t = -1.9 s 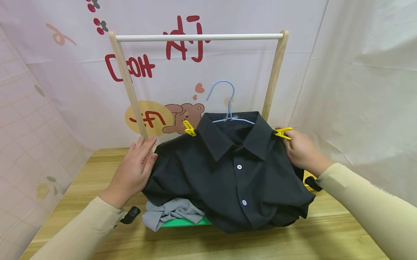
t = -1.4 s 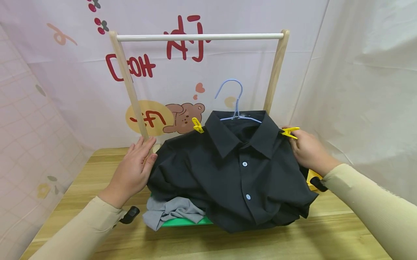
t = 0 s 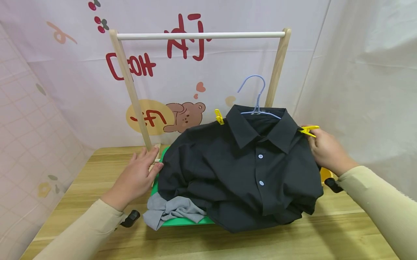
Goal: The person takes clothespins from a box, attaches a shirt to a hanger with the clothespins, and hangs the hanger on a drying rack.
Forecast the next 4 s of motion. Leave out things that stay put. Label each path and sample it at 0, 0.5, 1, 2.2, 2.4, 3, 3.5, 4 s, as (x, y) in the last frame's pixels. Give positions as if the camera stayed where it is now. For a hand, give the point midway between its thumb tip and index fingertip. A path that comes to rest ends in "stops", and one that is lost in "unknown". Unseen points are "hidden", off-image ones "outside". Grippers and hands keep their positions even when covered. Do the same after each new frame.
black shirt on blue hanger with yellow clothespins: (246, 168) (250, 166) (253, 166) stops
left hand: (161, 157) (163, 163) (165, 165) (163, 166) stops
right hand: (307, 133) (316, 132) (321, 132) (324, 127) stops

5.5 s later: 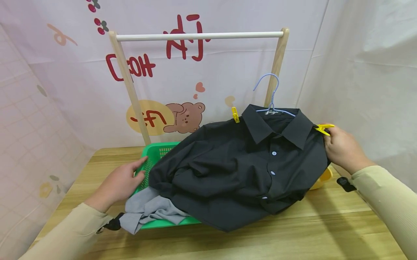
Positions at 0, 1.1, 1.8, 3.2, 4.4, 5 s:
green plastic basket: (156, 181) (142, 179) (136, 178) (130, 179) (122, 183) (119, 187)
gray shirt on blue hanger: (150, 209) (138, 211) (129, 209) (115, 208) (105, 209) (102, 208)
left hand: (145, 165) (135, 167) (126, 167) (107, 170) (89, 172) (83, 172)
right hand: (326, 130) (328, 131) (331, 132) (339, 133) (348, 133) (357, 128)

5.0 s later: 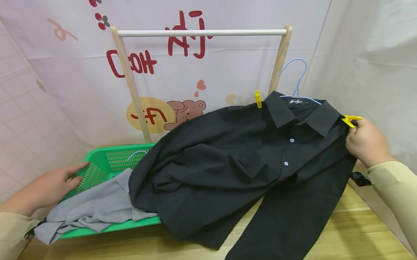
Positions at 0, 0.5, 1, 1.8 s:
black shirt on blue hanger with yellow clothespins: (255, 166) (259, 162) (257, 161) (263, 159)
green plastic basket: (119, 184) (117, 186) (117, 186) (112, 189)
left hand: (82, 169) (79, 172) (79, 175) (73, 180)
right hand: (359, 128) (366, 126) (363, 121) (373, 122)

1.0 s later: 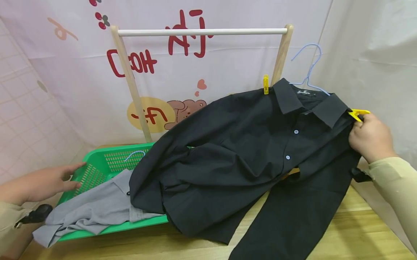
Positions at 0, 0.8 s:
right hand: (364, 120) (374, 122)

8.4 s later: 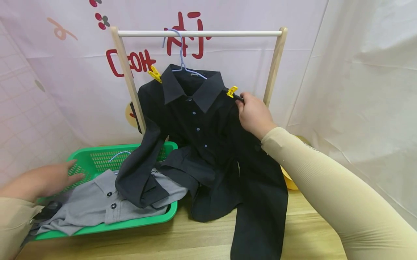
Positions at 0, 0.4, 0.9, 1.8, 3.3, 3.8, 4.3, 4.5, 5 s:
gray shirt on blue hanger: (103, 203) (103, 203) (103, 203) (103, 203) (103, 203) (112, 197) (114, 196) (115, 194) (119, 185)
left hand: (77, 167) (116, 165) (137, 176) (209, 155) (80, 183) unknown
right hand: (239, 99) (241, 101) (241, 104) (245, 103) (180, 169) (180, 177) (180, 178) (181, 175) (187, 160)

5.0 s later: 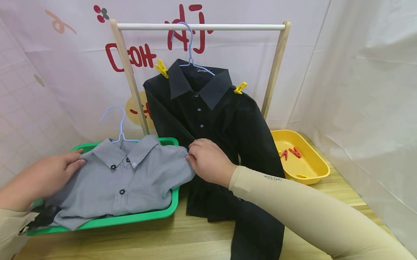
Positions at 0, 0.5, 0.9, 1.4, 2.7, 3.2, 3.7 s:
gray shirt on blue hanger: (122, 182) (130, 175) (139, 170) (157, 165) (174, 168) (179, 169) (178, 166)
left hand: (83, 159) (87, 152) (90, 147) (112, 141) (134, 147) stops
right hand: (189, 157) (200, 147) (207, 142) (208, 137) (232, 141) (234, 141) (257, 127)

